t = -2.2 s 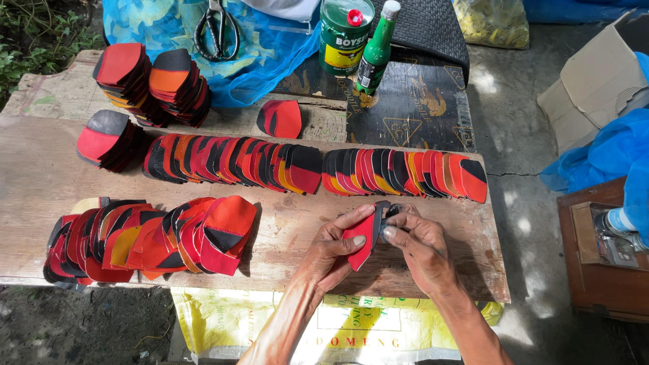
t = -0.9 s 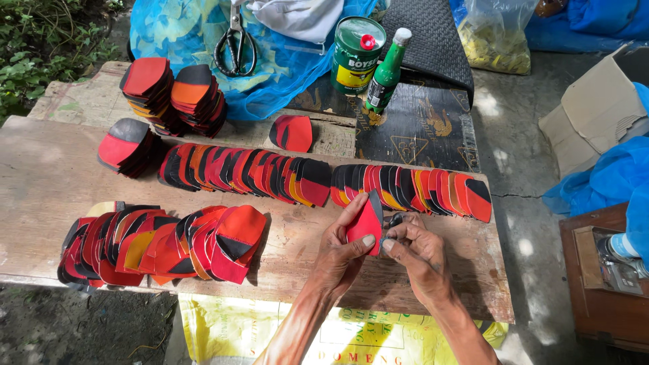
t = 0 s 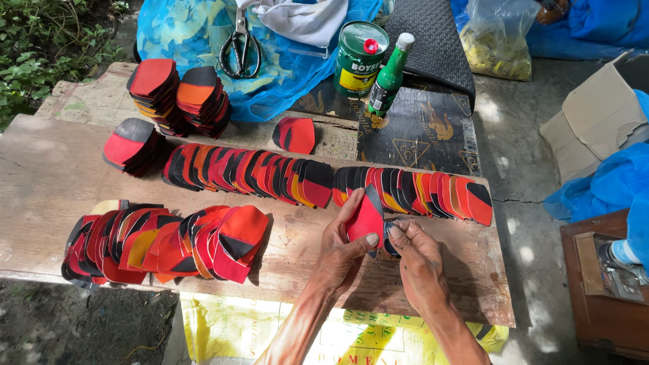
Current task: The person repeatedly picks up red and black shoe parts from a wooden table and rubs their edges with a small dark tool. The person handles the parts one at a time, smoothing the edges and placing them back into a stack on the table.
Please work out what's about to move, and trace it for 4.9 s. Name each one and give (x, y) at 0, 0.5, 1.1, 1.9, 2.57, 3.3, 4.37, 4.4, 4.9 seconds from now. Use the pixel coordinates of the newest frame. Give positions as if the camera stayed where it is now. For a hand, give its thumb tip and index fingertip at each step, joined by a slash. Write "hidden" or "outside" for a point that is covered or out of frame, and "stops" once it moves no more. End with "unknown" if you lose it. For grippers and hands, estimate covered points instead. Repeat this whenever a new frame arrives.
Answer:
small dark edge-rubbing tool: (391, 227) (390, 230) (391, 233) (389, 233) (394, 222) (398, 220) (390, 226) (389, 226) (389, 242)
left hand: (377, 239)/(363, 192) (376, 234)/(358, 190) (370, 233)/(354, 191) (372, 234)/(360, 193) (377, 244)/(369, 195) (377, 247)/(377, 200) (375, 237)/(362, 193) stops
right hand: (394, 233)/(390, 228) (394, 236)/(391, 232) (394, 236)/(394, 234) (393, 234)/(391, 233) (399, 225)/(397, 223) (403, 225)/(398, 220) (394, 229)/(389, 230) (393, 229)/(389, 230) (392, 246)/(390, 246)

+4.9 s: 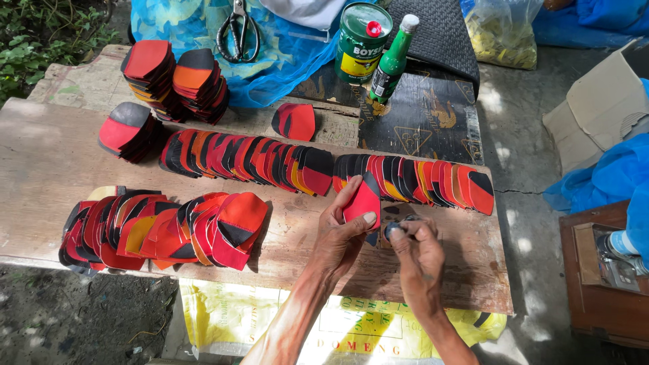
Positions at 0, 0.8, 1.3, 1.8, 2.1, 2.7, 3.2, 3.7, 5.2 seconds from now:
red and black leather shoe piece: (363, 203) (366, 217) (365, 225) (369, 237) (357, 223) (312, 121) (312, 125) (308, 120) (308, 120)
orange leather shoe piece with black end: (241, 218) (241, 218) (241, 218) (241, 218) (241, 218) (241, 218) (241, 218) (241, 218) (352, 247)
small dark edge-rubbing tool: (392, 229) (398, 218) (401, 216) (406, 204) (413, 213) (388, 213) (389, 205) (408, 216) (394, 227)
left hand: (371, 217)/(361, 178) (373, 225)/(368, 187) (371, 233)/(375, 195) (372, 249)/(383, 208) (358, 224)/(365, 190) (308, 117)/(309, 99) (308, 128)/(313, 114) (286, 143)/(285, 122) (353, 246)/(355, 222)
right hand: (395, 233)/(394, 233) (401, 222)/(400, 223) (406, 220)/(404, 216) (410, 207)/(409, 206) (414, 217)/(414, 215) (388, 217)/(394, 212) (388, 211)/(395, 203) (410, 220)/(416, 213) (397, 233)/(399, 227)

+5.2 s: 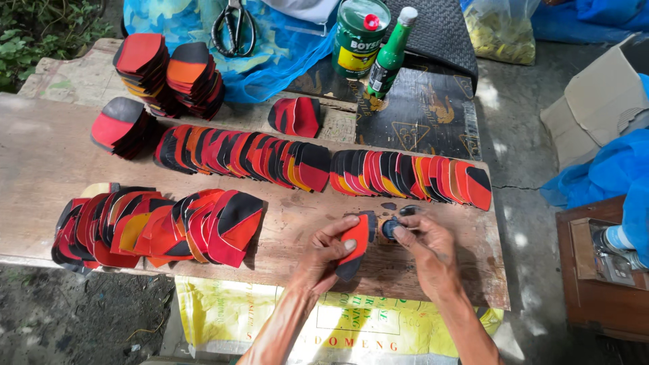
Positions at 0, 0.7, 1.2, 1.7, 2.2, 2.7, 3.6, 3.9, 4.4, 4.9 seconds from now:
orange leather shoe piece with black end: (353, 246) (362, 252) (358, 247) (357, 241) (360, 247) (359, 236) (362, 222) (360, 218) (358, 215) (361, 223)
small dark edge-rubbing tool: (394, 226) (390, 220) (385, 232) (380, 233) (388, 216) (379, 236) (383, 224) (382, 229) (373, 243) (386, 217)
left hand: (354, 245)/(355, 221) (364, 258)/(369, 224) (361, 250)/(365, 217) (360, 244)/(364, 211) (363, 253)/(370, 218) (362, 238)/(365, 204) (364, 247)/(361, 192) (363, 243)/(361, 190) (359, 235)/(356, 188) (358, 246)/(363, 195)
right hand: (398, 232)/(399, 226) (393, 225)/(391, 223) (386, 234)/(382, 238) (381, 239)/(378, 243) (391, 221)/(389, 222) (379, 242)/(378, 242) (387, 232)/(383, 229) (383, 234)/(381, 233) (372, 251)/(376, 249) (390, 223)/(388, 217)

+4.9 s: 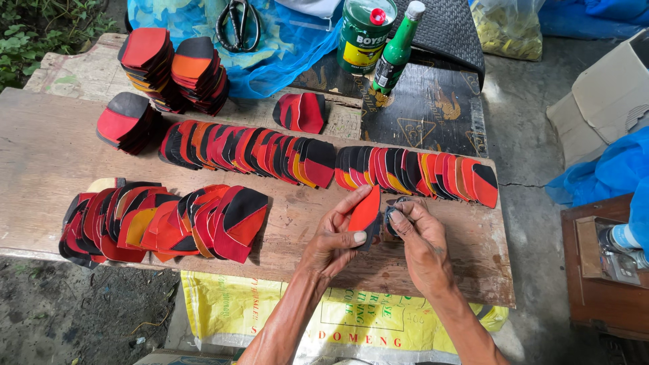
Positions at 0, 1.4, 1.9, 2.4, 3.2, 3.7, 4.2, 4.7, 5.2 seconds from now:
orange leather shoe piece with black end: (366, 217) (367, 218) (368, 219) (371, 230) (367, 211) (342, 171) (331, 108) (324, 114) (323, 110)
small dark edge-rubbing tool: (391, 211) (388, 215) (391, 213) (400, 202) (390, 223) (423, 215) (408, 205) (406, 208) (401, 216)
left hand: (363, 240)/(368, 189) (367, 236)/(372, 188) (367, 234)/(373, 189) (368, 244)/(379, 199) (369, 235)/(368, 182) (346, 188)/(330, 144) (322, 105)/(329, 90) (321, 124)/(324, 108) (282, 165)/(281, 140)
right hand: (395, 217)/(393, 211) (390, 219)/(389, 220) (395, 217)/(392, 218) (408, 204)/(404, 203) (393, 228)/(389, 225) (421, 221)/(423, 219) (408, 209)/(412, 209) (408, 213)/(411, 205) (411, 227)/(405, 218)

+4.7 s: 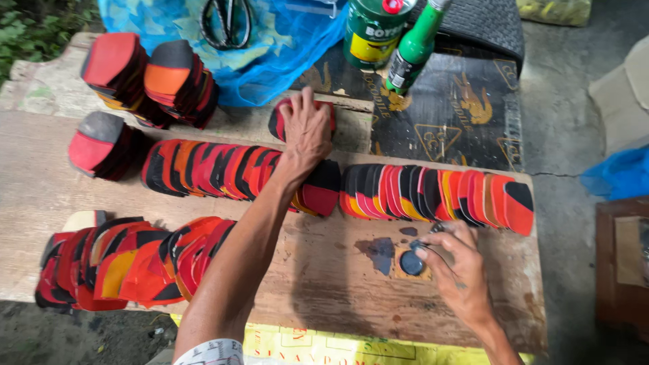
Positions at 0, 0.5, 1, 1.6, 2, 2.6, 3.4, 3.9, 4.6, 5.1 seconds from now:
black leather shoe piece with orange side: (223, 275) (223, 275) (239, 255) (262, 268) (309, 276) (391, 305) (395, 301) (391, 295) (386, 282) (383, 282)
small dark edge-rubbing tool: (418, 245) (412, 252) (419, 264) (428, 261) (429, 261) (426, 252) (418, 267) (415, 263) (404, 276) (405, 277)
left hand: (320, 134)/(323, 115) (268, 205)/(265, 176) (238, 264)/(246, 222) (250, 259)/(258, 234) (310, 266)/(309, 237) (389, 300)/(397, 255) (391, 296)/(399, 251) (390, 287)/(395, 239) (386, 278)/(389, 226) (387, 280)/(387, 224)
right hand: (421, 253)/(424, 241) (423, 265)/(417, 255) (425, 276)/(421, 263) (431, 270)/(433, 256) (432, 266)/(438, 257) (430, 263)/(427, 253) (424, 274)/(420, 267) (417, 272)/(413, 268) (406, 282)/(405, 278) (409, 284)/(409, 278)

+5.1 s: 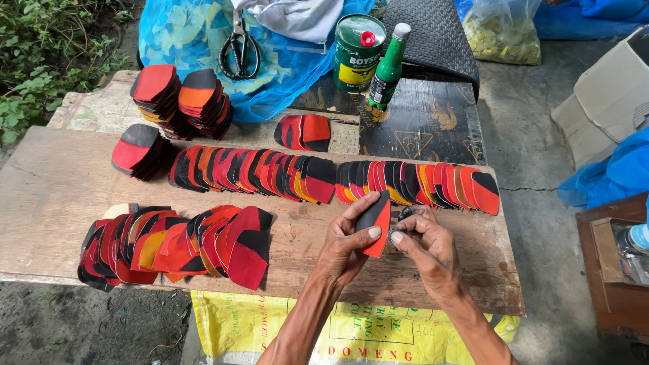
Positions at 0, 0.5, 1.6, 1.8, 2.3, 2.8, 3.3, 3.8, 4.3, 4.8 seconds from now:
small dark edge-rubbing tool: (393, 233) (393, 232) (395, 228) (387, 236) (387, 236) (401, 220) (398, 220) (401, 221) (398, 224) (392, 227)
right hand: (397, 237)/(397, 235) (395, 238)/(398, 237) (398, 232)/(394, 226) (391, 239)/(389, 242) (387, 241)/(390, 240) (401, 223)/(398, 222) (399, 222)/(401, 223) (400, 223)/(403, 224) (400, 227)/(405, 226) (398, 232)/(396, 228)

